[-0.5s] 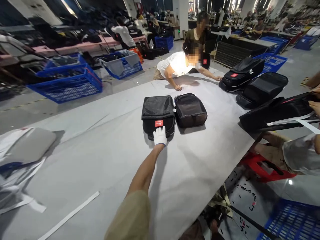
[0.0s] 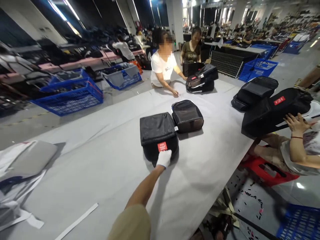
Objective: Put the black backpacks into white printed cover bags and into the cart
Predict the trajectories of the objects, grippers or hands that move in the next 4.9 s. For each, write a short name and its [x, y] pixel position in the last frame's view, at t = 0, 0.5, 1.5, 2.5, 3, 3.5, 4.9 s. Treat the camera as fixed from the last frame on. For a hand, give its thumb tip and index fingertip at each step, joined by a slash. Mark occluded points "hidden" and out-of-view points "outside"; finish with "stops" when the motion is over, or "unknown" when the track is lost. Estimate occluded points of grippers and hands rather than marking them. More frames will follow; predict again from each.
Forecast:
white New York backpack with black lining: [158, 137] [186, 207] outside outside outside outside outside
left hand: [168, 157]/[170, 154] outside/[213, 239] outside outside/[213, 237] unknown

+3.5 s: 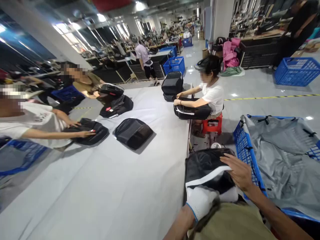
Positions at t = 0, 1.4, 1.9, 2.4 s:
white New York backpack with black lining: [210, 177] [212, 159] [216, 155] [216, 157]
left hand: [216, 199]/[217, 196] [207, 142]/[206, 147] [212, 136]/[208, 142] [207, 137]/[202, 142]
right hand: [224, 168]/[219, 161] [211, 131]/[217, 138] unknown

